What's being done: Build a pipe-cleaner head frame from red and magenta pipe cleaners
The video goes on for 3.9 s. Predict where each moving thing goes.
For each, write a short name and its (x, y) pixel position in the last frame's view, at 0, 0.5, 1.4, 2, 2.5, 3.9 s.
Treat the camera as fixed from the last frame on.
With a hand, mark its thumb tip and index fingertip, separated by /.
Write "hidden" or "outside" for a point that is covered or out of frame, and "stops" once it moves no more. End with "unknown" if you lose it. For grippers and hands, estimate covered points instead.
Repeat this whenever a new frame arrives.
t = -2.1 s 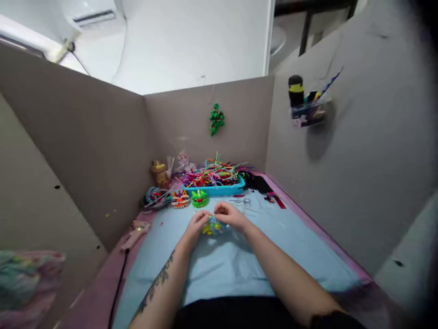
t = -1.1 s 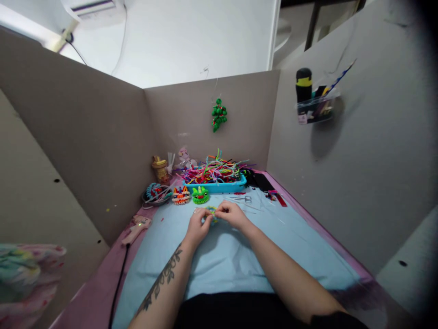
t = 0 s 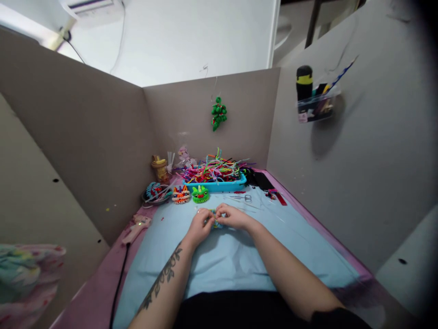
blue and yellow pipe-cleaner head: (216, 219) (215, 218) (214, 199) (206, 201) stops
left hand: (214, 218)/(215, 222) (214, 217)/(214, 221) (204, 207)/(203, 199) (201, 208)/(198, 198) (204, 211)/(202, 199) (208, 213)/(202, 198)
right hand: (217, 221)/(216, 222) (216, 218)/(217, 220) (220, 199)/(220, 198) (217, 206)/(215, 200) (215, 206)/(216, 198) (213, 212)/(215, 197)

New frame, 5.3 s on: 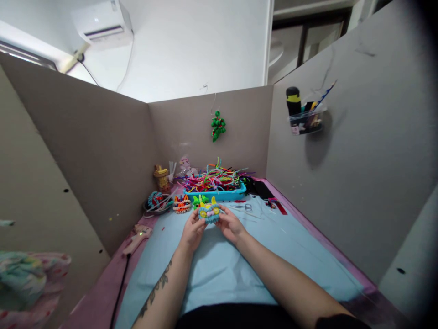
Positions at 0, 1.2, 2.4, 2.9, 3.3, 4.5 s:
blue and yellow pipe-cleaner head: (209, 212) (208, 212) (208, 211) (215, 221) (216, 220) (217, 204)
right hand: (218, 214)/(218, 205) (216, 216)/(217, 206) (217, 218)/(217, 204) (220, 226)/(221, 206) (215, 227)/(217, 205) (215, 208)/(218, 196)

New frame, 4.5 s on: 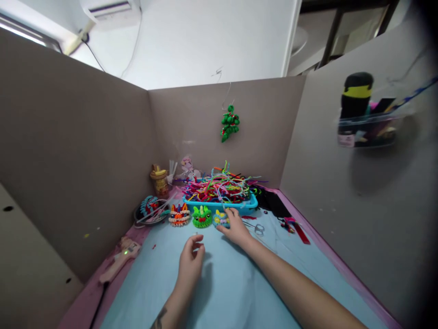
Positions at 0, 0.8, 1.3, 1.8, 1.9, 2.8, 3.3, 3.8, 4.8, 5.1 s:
red pipe cleaner: hidden hidden (206, 186) (189, 197) (188, 217) (213, 207) (213, 207) (223, 221) stops
left hand: (205, 246)/(203, 239) (197, 232)/(202, 229) unknown
right hand: (219, 227)/(223, 211) (208, 202)/(203, 204) (209, 184)/(209, 187) (199, 193)/(201, 198) (199, 204)/(200, 212) (229, 197)/(227, 199) (231, 195)/(230, 200) (249, 220)/(248, 224) (250, 218)/(255, 223) (251, 218)/(257, 223)

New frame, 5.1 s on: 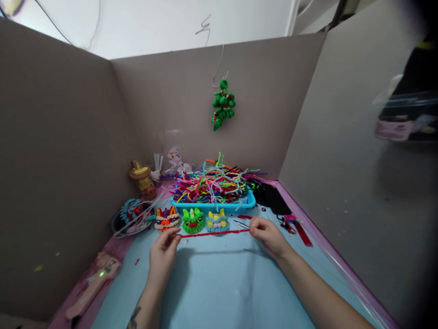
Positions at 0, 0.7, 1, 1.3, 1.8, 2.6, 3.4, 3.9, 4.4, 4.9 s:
red pipe cleaner: (214, 233) (212, 214) (204, 179) (199, 187) hidden hidden hidden hidden hidden hidden
tangled pile of multicolored pipe cleaners: (213, 185) (213, 185) (213, 185) (213, 185) (212, 185) (208, 174) (211, 179) (212, 180) (210, 180) (207, 181)
left hand: (180, 236)/(179, 231) (184, 230)/(183, 229) (184, 198)/(185, 197) (185, 200)/(192, 198) (187, 220)/(193, 217) (191, 228)/(198, 224) stops
right hand: (248, 229)/(255, 234) (241, 202)/(243, 208) (224, 190)/(225, 193) (212, 192)/(209, 195) (212, 194)/(207, 187) (220, 163)/(215, 154) (219, 184)/(214, 182) (218, 191)/(212, 179) unknown

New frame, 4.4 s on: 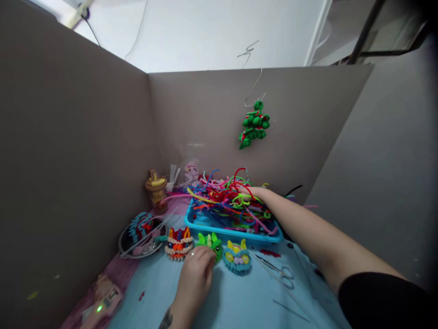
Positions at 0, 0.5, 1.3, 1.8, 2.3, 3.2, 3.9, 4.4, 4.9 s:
tangled pile of multicolored pipe cleaners: (226, 199) (224, 199) (230, 203) (230, 203) (230, 202) (228, 199) (226, 210) (227, 196) (226, 206)
left hand: (211, 260)/(218, 258) (211, 259)/(218, 259) (216, 261)/(222, 260) (217, 263)/(224, 261) (219, 264)/(226, 261) (222, 267)/(230, 264) (226, 272)/(235, 272) (225, 272)/(233, 273) (223, 271)/(232, 269)

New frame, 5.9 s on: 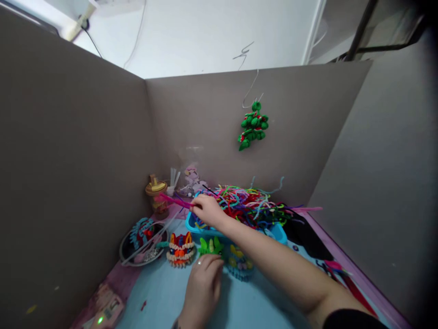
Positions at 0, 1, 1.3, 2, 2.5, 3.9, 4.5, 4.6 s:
pair of magenta pipe cleaners: (188, 206) outside outside outside outside outside outside outside
left hand: (219, 270)/(228, 265) outside unknown
right hand: (194, 206)/(193, 208) outside outside outside outside outside outside outside

